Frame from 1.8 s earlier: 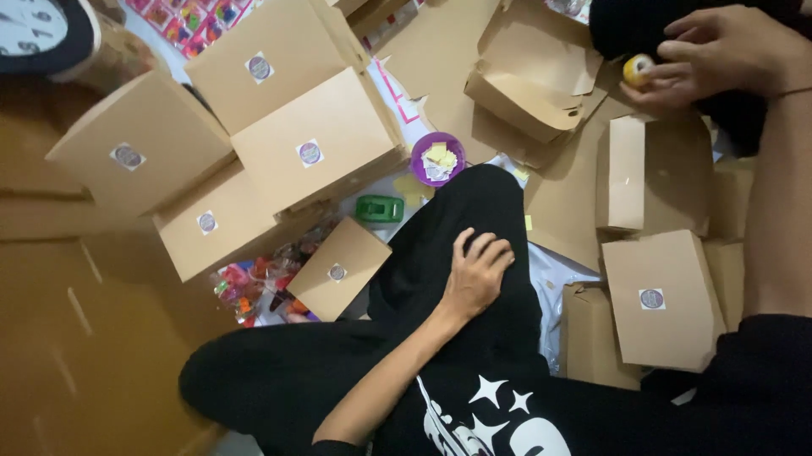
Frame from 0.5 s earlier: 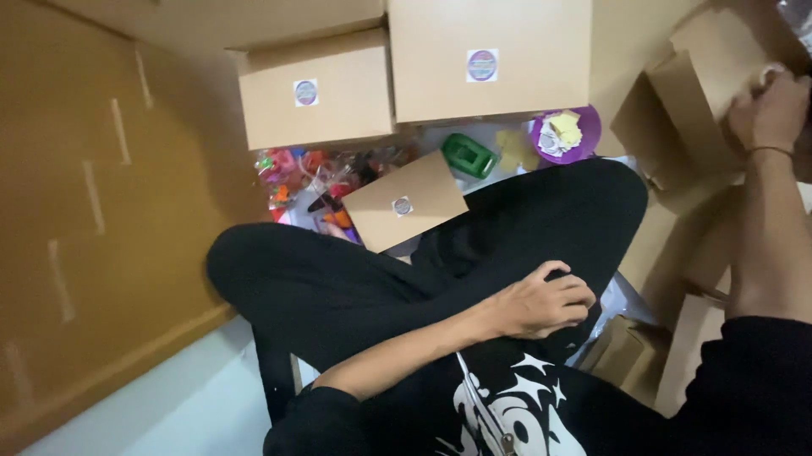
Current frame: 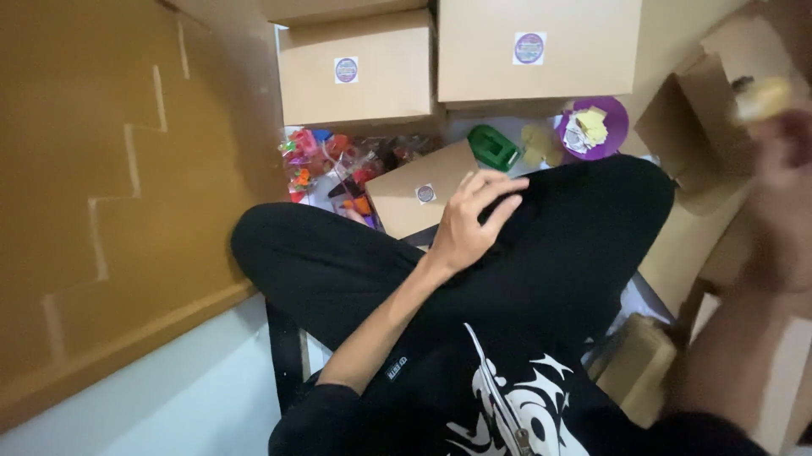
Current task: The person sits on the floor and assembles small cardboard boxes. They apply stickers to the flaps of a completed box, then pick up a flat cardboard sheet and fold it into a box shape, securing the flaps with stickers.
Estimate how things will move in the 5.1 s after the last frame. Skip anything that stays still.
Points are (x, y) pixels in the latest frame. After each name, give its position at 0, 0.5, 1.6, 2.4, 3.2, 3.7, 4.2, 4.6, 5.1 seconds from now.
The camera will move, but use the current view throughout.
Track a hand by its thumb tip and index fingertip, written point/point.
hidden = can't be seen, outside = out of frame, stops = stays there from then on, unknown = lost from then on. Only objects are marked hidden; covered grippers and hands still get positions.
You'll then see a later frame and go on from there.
small yellow tape roll: (765, 100) (497, 173) (490, 155) (491, 161) (503, 146) (499, 149) hidden hidden hidden
left hand: (518, 202)/(528, 182) (493, 171)/(495, 156) (481, 157)/(481, 149) (492, 150)/(490, 143) (496, 150)/(505, 152) (479, 143)/(496, 146) (502, 141)/(505, 130) (507, 141)/(505, 130) (500, 130)/(504, 130)
right hand: (757, 126)/(747, 127) (509, 191)/(508, 159) (499, 176)/(507, 164) (514, 162)/(514, 171) (532, 160)/(529, 149) (506, 157)/(510, 152) (517, 156)/(519, 152) (519, 159)/(522, 149) (526, 164)/(526, 159)

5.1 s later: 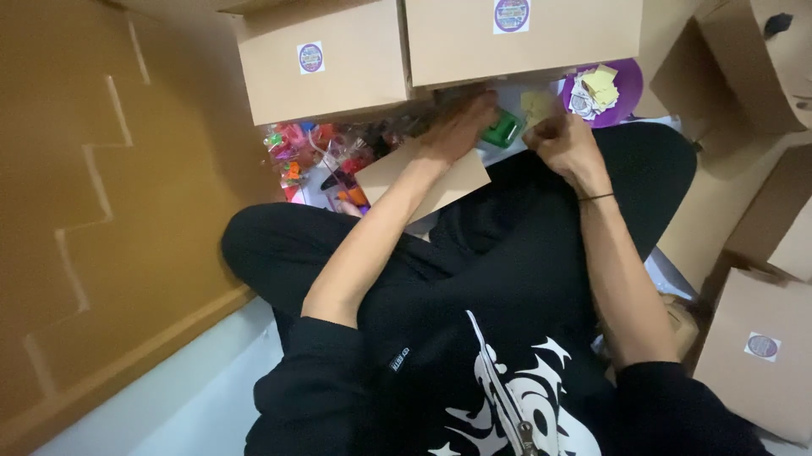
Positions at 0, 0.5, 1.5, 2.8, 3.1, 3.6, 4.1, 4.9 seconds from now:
left hand: (495, 106)/(501, 104) (498, 115)/(498, 108) (519, 130)/(507, 126) (514, 131)/(507, 121) (511, 125)/(502, 129) (514, 128)/(504, 131) (503, 110)/(505, 121) (502, 136)/(499, 123)
right hand: (529, 140)/(529, 133) (532, 140)/(523, 137) (535, 136)/(523, 126) (522, 138)/(532, 133) (523, 138)/(523, 136) (528, 132)/(539, 129) (535, 124)/(536, 122) (521, 128)/(528, 110)

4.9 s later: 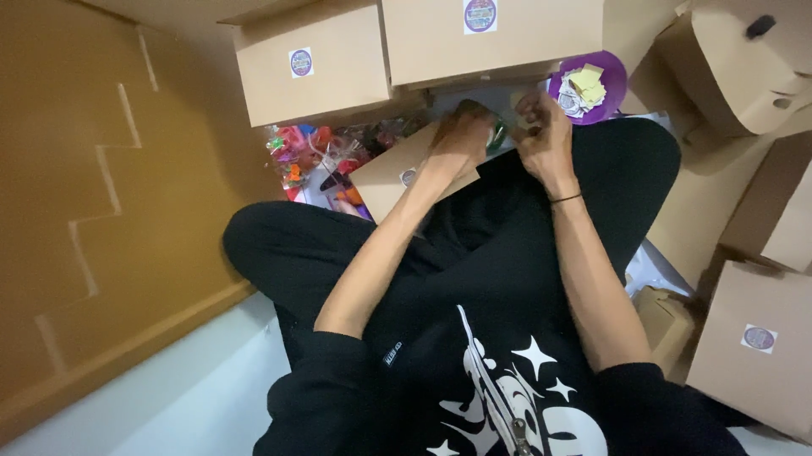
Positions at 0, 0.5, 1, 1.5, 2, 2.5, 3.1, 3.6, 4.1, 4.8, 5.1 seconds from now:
green tape dispenser: (487, 129) (484, 133) (476, 141) (480, 141) (476, 137) (483, 135) (477, 129) (466, 137) stops
left hand: (496, 136)/(494, 124) (486, 127)/(484, 122) (474, 107)/(478, 120) (491, 121)/(491, 108) (486, 114)/(479, 110) (488, 110)/(478, 108) (478, 114)/(465, 97) (484, 117)/(456, 99) (458, 149)/(445, 136) (438, 252)/(440, 249) (435, 244)/(437, 243)
right hand: (513, 126)/(519, 109) (493, 149)/(500, 129) (475, 142)/(504, 121) (491, 131)/(515, 121) (491, 134)/(517, 122) (510, 148)/(522, 136) (511, 135)/(517, 136) (519, 126)/(529, 125) (524, 164)/(523, 158) (445, 268)/(443, 249) (460, 258)/(456, 244)

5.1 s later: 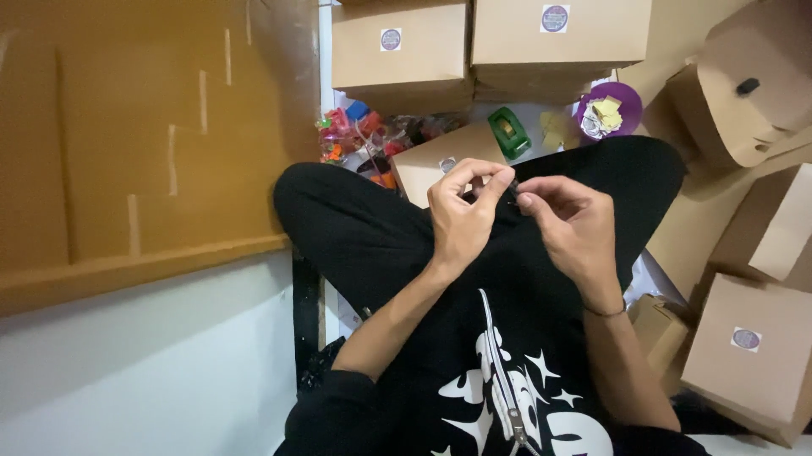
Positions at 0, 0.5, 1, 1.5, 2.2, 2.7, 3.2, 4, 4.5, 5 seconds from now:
cardboard box with round purple sticker: (448, 163) (448, 163) (448, 167) (453, 167) (479, 141) (476, 98) (488, 104) (493, 118) (525, 139) (502, 127)
left hand: (509, 172)/(509, 173) (447, 157)/(440, 161) (438, 170)/(420, 159) (443, 166)/(430, 141) (424, 193)/(418, 149) (405, 149)/(416, 135) (413, 160)/(427, 135) (420, 184)/(427, 151) (430, 201)/(443, 169) (426, 198)/(429, 161)
right hand: (519, 197)/(517, 185) (506, 178)/(507, 176) (479, 173)/(480, 169) (492, 164)/(495, 161) (574, 148)/(572, 158) (515, 196)/(511, 194) (505, 175)/(504, 181) (497, 173)/(537, 152) (529, 200)/(541, 175) (516, 190)/(502, 186)

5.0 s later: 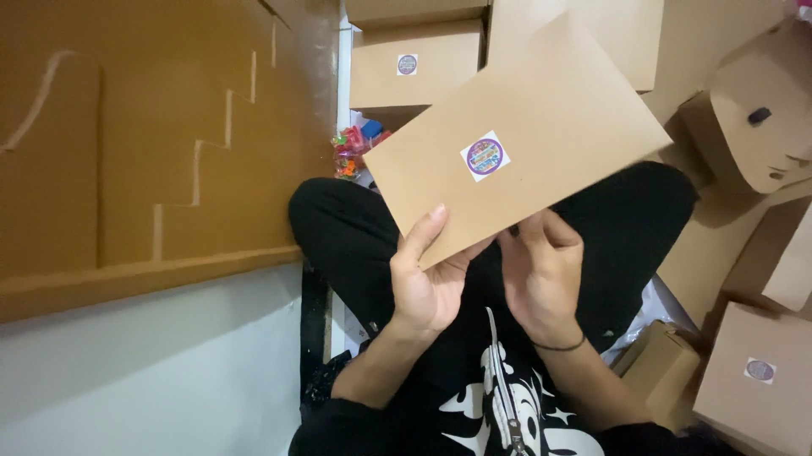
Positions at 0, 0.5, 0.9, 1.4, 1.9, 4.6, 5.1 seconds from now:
cardboard box with round purple sticker: (514, 144) (521, 135) (519, 139) (508, 139) (497, 146) outside outside
left hand: (439, 210)/(443, 175) (450, 208)/(447, 174) (454, 196)/(455, 164) (457, 187)/(458, 160) (453, 193)/(453, 168) outside outside
right hand: (527, 205)/(513, 200) (542, 215)/(524, 188) (533, 205)/(527, 173) (522, 191)/(517, 163) (512, 195)/(504, 166) unknown

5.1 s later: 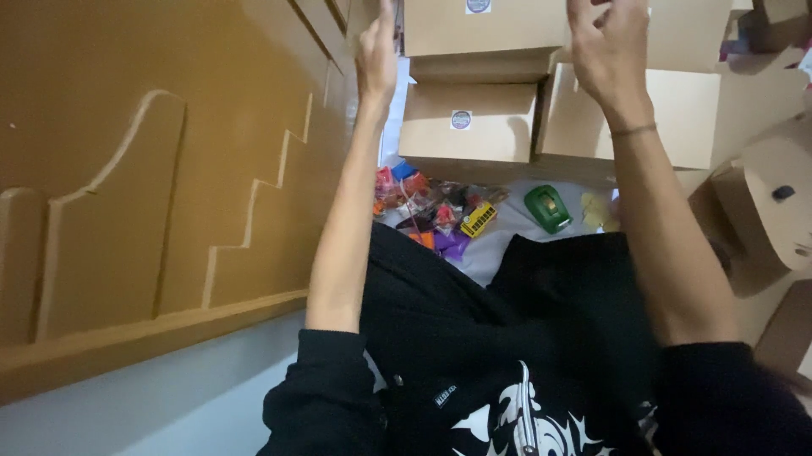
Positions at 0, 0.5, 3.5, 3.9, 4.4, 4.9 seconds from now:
cardboard box with round purple sticker: (482, 15) (484, 15) (516, 42) (522, 37) stops
cardboard box with round purple sticker: outside outside outside outside outside (788, 408)
left hand: (384, 6)/(405, 16) (363, 187)/(376, 177) (432, 43)/outside (463, 61)/outside (484, 89)/(470, 28) (504, 262)/(479, 271)
right hand: outside/(581, 8) (630, 271)/(633, 257) (799, 336)/outside outside outside outside

